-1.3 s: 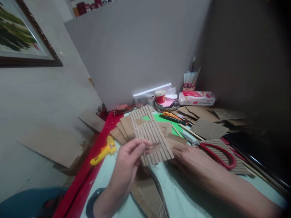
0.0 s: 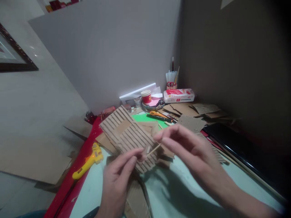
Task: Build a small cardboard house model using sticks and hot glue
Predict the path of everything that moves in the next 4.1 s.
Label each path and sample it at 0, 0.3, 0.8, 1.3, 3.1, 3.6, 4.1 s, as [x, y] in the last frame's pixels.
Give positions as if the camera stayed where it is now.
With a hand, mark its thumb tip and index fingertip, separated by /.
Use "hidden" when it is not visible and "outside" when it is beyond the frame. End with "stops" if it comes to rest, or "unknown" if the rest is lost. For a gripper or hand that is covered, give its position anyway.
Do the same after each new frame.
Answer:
corrugated cardboard panel with two windows: [128, 138] [121, 137] [123, 151] [123, 195] outside hidden hidden
yellow hot glue gun: [90, 161] [90, 161] [90, 161] [90, 161] [84, 156] [36, 180] [74, 152]
short thin wooden stick: [153, 150] [168, 168] [186, 171] hidden hidden hidden outside
left hand: [136, 154]/[141, 151] [132, 149]/[116, 132] [71, 144]/[72, 125] [109, 175]/[118, 165] outside unknown
right hand: [162, 137]/[162, 144] [150, 143]/[153, 141] [150, 151]/[161, 158] [153, 177]/[162, 178] [68, 180]/[75, 169] [34, 194]/[37, 201] [52, 186]/[91, 156]

